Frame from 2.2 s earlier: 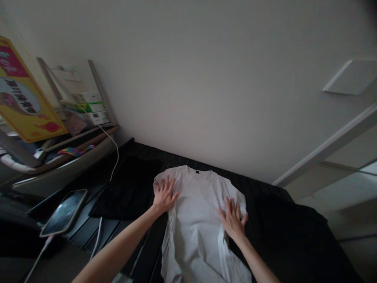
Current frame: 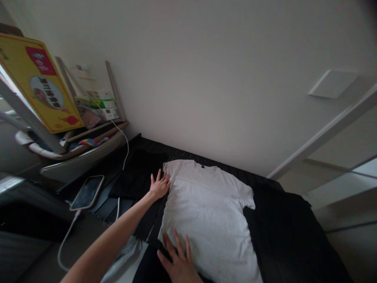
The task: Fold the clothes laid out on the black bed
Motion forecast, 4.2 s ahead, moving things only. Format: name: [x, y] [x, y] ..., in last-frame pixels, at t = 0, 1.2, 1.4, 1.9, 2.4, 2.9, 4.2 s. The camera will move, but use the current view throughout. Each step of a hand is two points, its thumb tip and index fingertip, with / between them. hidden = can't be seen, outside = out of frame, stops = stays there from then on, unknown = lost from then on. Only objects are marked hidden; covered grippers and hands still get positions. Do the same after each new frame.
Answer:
white T-shirt: [207, 220] [228, 217] [224, 216] [224, 216] [208, 216] [204, 213] [197, 229]
left hand: [170, 182]/[171, 175] [209, 194]/[209, 181] [209, 194]/[209, 182] [198, 193]/[199, 183] unknown
right hand: outside/[156, 250] [193, 262]/[202, 237] [184, 268]/[189, 234] [189, 237]/[192, 215] [228, 199]/[236, 197] [210, 184]/[216, 179] [224, 244]/[217, 228]

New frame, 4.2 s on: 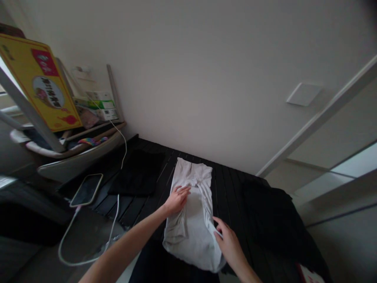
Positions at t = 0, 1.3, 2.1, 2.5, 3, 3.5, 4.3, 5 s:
white T-shirt: [193, 214] [191, 218] [189, 193] [188, 194] [187, 194] [191, 197] [289, 204] [288, 217]
right hand: [217, 232]/[211, 218] [210, 251]/[210, 252] [195, 193]/[198, 183] [194, 196]/[199, 186] [196, 197]/[200, 187] [202, 200]/[203, 192] [301, 205]/[299, 192] [221, 207]/[223, 195]

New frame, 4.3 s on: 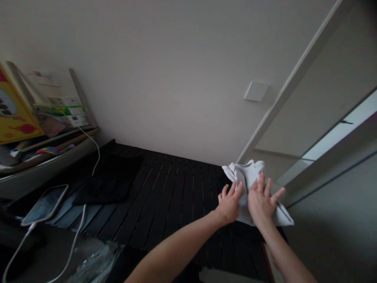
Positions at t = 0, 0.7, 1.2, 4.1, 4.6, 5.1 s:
white T-shirt: [250, 191] [242, 190] stops
black T-shirt: [112, 181] [112, 181] [112, 181] [187, 206] [180, 195] [180, 200]
left hand: [235, 208]/[240, 184] [163, 196]/[164, 181] [126, 197]/[130, 189] [133, 168]/[134, 171] [155, 172]/[153, 165] [155, 189]/[157, 177]
right hand: [255, 190]/[254, 179] [193, 203]/[196, 191] [190, 205]/[197, 197] unknown

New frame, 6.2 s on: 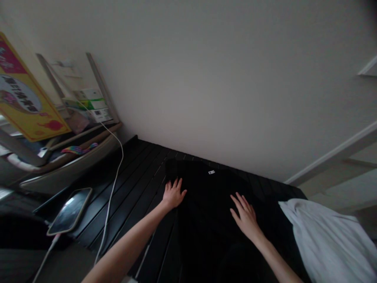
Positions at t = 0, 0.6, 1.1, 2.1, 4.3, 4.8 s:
black T-shirt: [211, 220] [198, 218] stops
left hand: [186, 191]/[182, 179] [170, 173]/[169, 169] [170, 162]/[164, 155] [171, 159]/[166, 153] [169, 158]/[166, 152] [172, 214]/[178, 202]
right hand: [232, 209]/[231, 196] [237, 198]/[240, 190] [242, 193]/[246, 185] unknown

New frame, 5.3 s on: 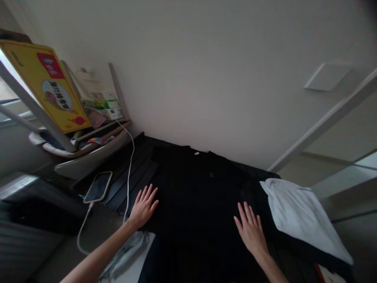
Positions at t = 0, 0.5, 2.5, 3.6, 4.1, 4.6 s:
black T-shirt: [198, 200] [198, 200] [208, 203] [205, 207] [209, 206] [207, 209]
left hand: [157, 201]/[158, 188] [159, 180]/[157, 172] [213, 152]/[212, 151] [167, 218]/[169, 216] [192, 256]/[198, 242] [166, 249]/[172, 246]
right hand: [234, 220]/[237, 205] [229, 241]/[228, 222] [229, 236]/[228, 218] [229, 241]/[229, 221] [230, 240]/[229, 221] unknown

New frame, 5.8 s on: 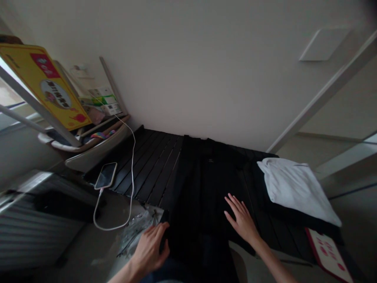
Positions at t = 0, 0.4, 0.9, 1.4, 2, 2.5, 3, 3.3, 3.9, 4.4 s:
black T-shirt: [204, 193] [204, 193] [208, 180] [196, 180] [195, 187] [192, 193] [193, 193] [193, 193] [198, 191] [198, 187]
left hand: [165, 239]/[172, 227] [187, 188]/[186, 175] [188, 188]/[187, 173] [187, 188]/[186, 173] [188, 190]/[186, 175] [180, 190]/[183, 181] [167, 214]/[185, 207] [172, 219]/[187, 216] [181, 160]/[183, 159] [194, 177]/[194, 167]
right hand: [227, 211]/[225, 198] [235, 178]/[241, 173] [223, 152]/[231, 150] [180, 149]/[183, 145] [215, 194]/[215, 186] [189, 230]/[184, 223] [224, 230]/[201, 214] [216, 234]/[210, 233] [217, 174]/[215, 169] [202, 180]/[204, 170]

